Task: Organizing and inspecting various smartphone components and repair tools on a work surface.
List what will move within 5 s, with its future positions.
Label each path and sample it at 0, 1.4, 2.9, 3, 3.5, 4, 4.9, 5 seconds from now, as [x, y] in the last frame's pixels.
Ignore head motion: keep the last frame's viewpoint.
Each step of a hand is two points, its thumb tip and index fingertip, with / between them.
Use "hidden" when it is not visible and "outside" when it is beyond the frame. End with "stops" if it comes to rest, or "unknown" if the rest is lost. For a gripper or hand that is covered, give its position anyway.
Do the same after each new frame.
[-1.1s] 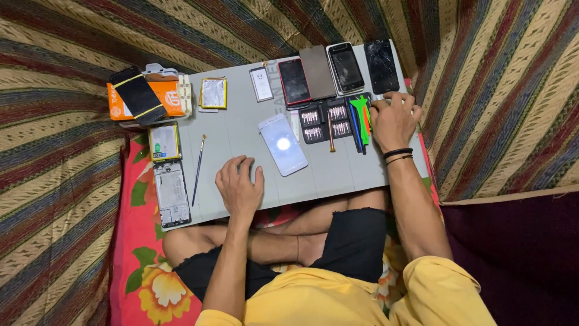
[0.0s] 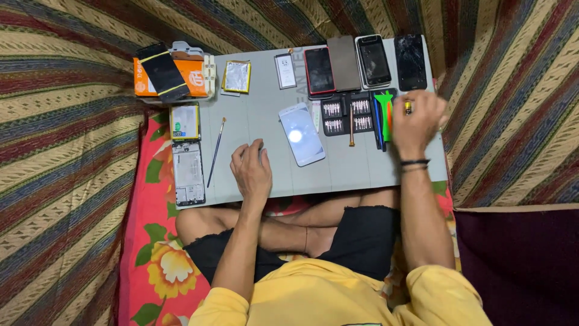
left hand: [265, 150]/[262, 140] [271, 124]/[271, 124] [278, 134]/[249, 112] [279, 142]/[250, 120] [277, 135]/[249, 108] [280, 156]/[250, 130] [280, 162]/[249, 134] [281, 167]/[251, 139]
right hand: [403, 96]/[404, 99] [327, 146]/[330, 147] stops

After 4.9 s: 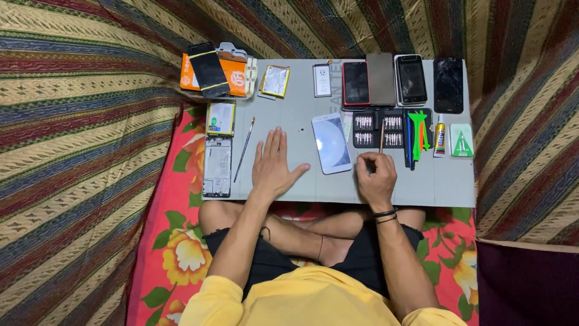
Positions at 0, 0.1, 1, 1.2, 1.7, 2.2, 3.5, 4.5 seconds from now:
thin dark-handled brush: [244, 149] [244, 149] [237, 149] stops
left hand: [310, 165]/[284, 135] [311, 170]/[284, 139] [290, 142]/[268, 124] [286, 136]/[260, 119] [307, 194]/[304, 162] [326, 231]/[331, 189] [334, 220]/[314, 177] [297, 173]/[287, 153]

